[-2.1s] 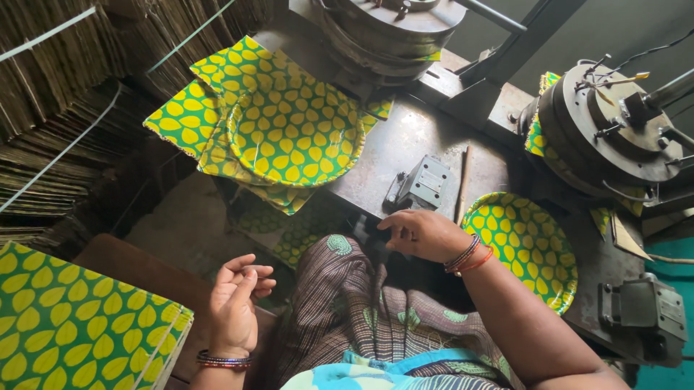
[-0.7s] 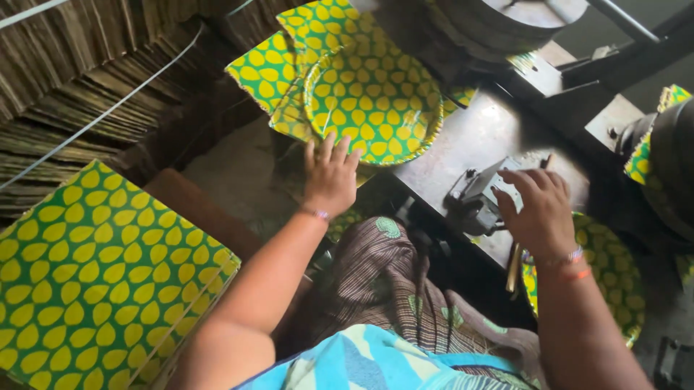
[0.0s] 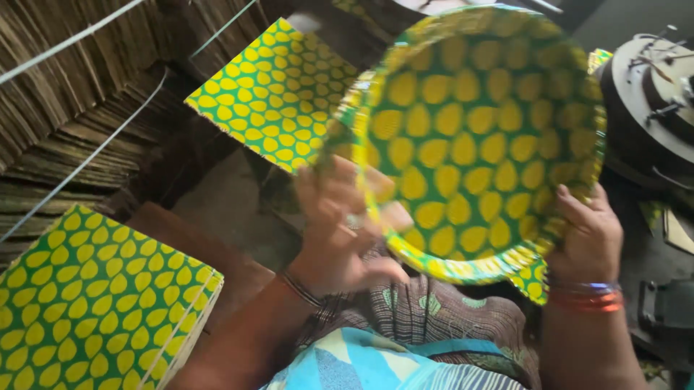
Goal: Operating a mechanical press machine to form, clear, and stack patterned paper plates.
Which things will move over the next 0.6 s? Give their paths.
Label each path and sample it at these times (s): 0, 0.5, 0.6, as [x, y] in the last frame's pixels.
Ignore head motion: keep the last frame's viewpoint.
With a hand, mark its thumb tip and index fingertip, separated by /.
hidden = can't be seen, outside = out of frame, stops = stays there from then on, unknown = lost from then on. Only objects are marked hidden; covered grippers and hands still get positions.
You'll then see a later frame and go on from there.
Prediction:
green and yellow leaf-patterned paper plate: [480, 146] [597, 242] [604, 240]
leaf-patterned paper trim ring: [345, 125] [410, 169] [398, 155]
left hand: [416, 274]/[414, 231] [385, 178]/[387, 169] [371, 171]/[371, 165]
right hand: [561, 187]/[561, 169] [657, 289]/[660, 281] [662, 293]/[665, 284]

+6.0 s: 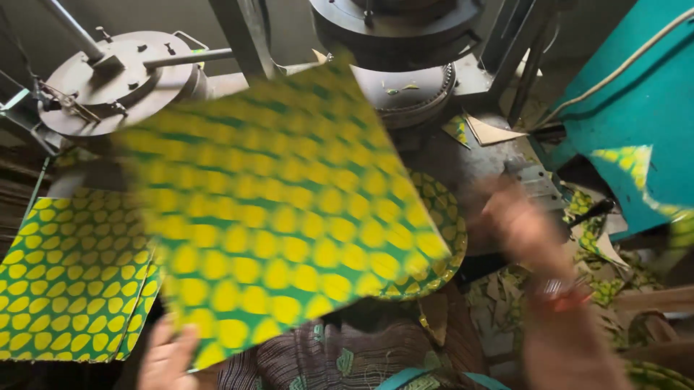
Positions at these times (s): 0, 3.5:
green and yellow leaf-patterned paper plate: [425, 233] [375, 228]
square leaf-patterned paper sheet: [282, 211] [389, 84]
left hand: [198, 354]/[192, 334] [84, 389]/[82, 364]
right hand: [496, 206]/[504, 177] [417, 302]/[399, 293]

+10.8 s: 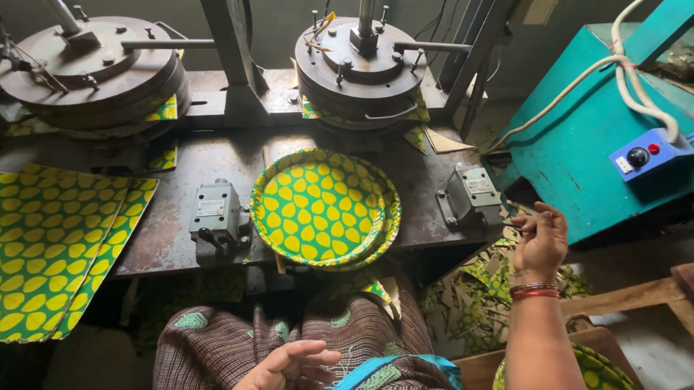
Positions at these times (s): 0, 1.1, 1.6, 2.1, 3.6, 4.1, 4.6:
curved leaf-patterned paper offcut: [419, 108] [424, 96] [465, 82] hidden hidden hidden hidden
black valve lever: [210, 239] [210, 239] [210, 239] [210, 239] [258, 199] [260, 202] [261, 193]
black valve lever: [520, 212] hidden [543, 180] [543, 180] hidden hidden hidden
right hand: [546, 210]/[540, 205] [436, 81]/[434, 87] [490, 93]/[489, 94] [487, 100]/[493, 94] [470, 192]/[468, 202] unknown

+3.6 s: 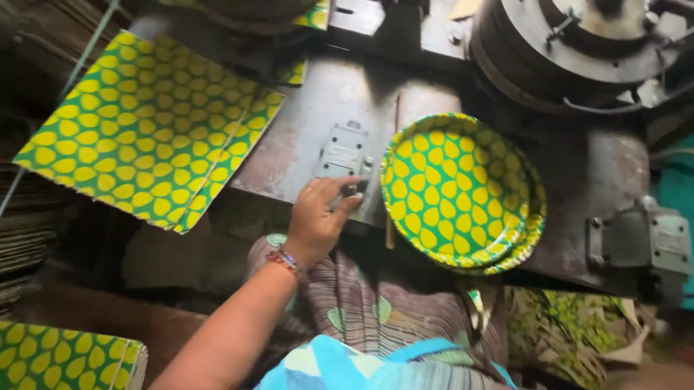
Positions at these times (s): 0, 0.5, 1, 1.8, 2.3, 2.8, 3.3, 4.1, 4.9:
green and yellow leaf-patterned paper plate: hidden hidden hidden hidden hidden [269, 5] [269, 5] [271, 4] [214, 160]
square leaf-patterned paper sheet: [141, 128] [141, 128] [141, 128] [141, 128] [141, 128] [174, 157] [159, 163] [60, 195] [112, 161]
black valve lever: [349, 191] [353, 193] [357, 180] hidden hidden hidden [374, 198] stops
left hand: [355, 195]/[354, 177] [361, 202]/[358, 183] [367, 187]/[361, 173] [383, 188]/[325, 138] [211, 225]/[173, 222] [192, 228]/[173, 232] [159, 233]/[141, 232] [71, 291]/[54, 292] [76, 263]/[58, 244]

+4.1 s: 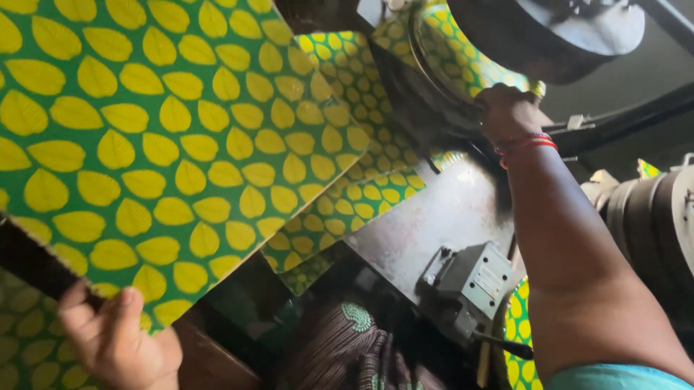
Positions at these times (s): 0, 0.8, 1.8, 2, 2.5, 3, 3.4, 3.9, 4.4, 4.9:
green and yellow leaf-patterned paper plate: [468, 60] [326, 176] stops
square leaf-patterned paper sheet: [163, 141] [248, 137] [462, 48] [464, 49] stops
black valve lever: [505, 346] [505, 346] [505, 346] [505, 346] [505, 346] [489, 332] [439, 353] [428, 364] [427, 355] [427, 355]
left hand: [126, 286]/[100, 275] [163, 261]/[146, 220] [306, 342]/[306, 328] [305, 341]/[302, 329] [306, 340]/[305, 327] [310, 334]/[311, 320] [308, 341]/[309, 327] [306, 350]/[307, 337] [301, 348]/[302, 335] [300, 350]/[300, 335]
right hand: [484, 112]/[473, 98] [445, 187]/[430, 182] [523, 121]/[522, 106] [524, 125]/[526, 112] [528, 125]/[534, 122] [499, 329]/[470, 318] [430, 376]/[414, 358] [429, 366]/[414, 348] [429, 359]/[413, 340] [428, 358]/[413, 338]

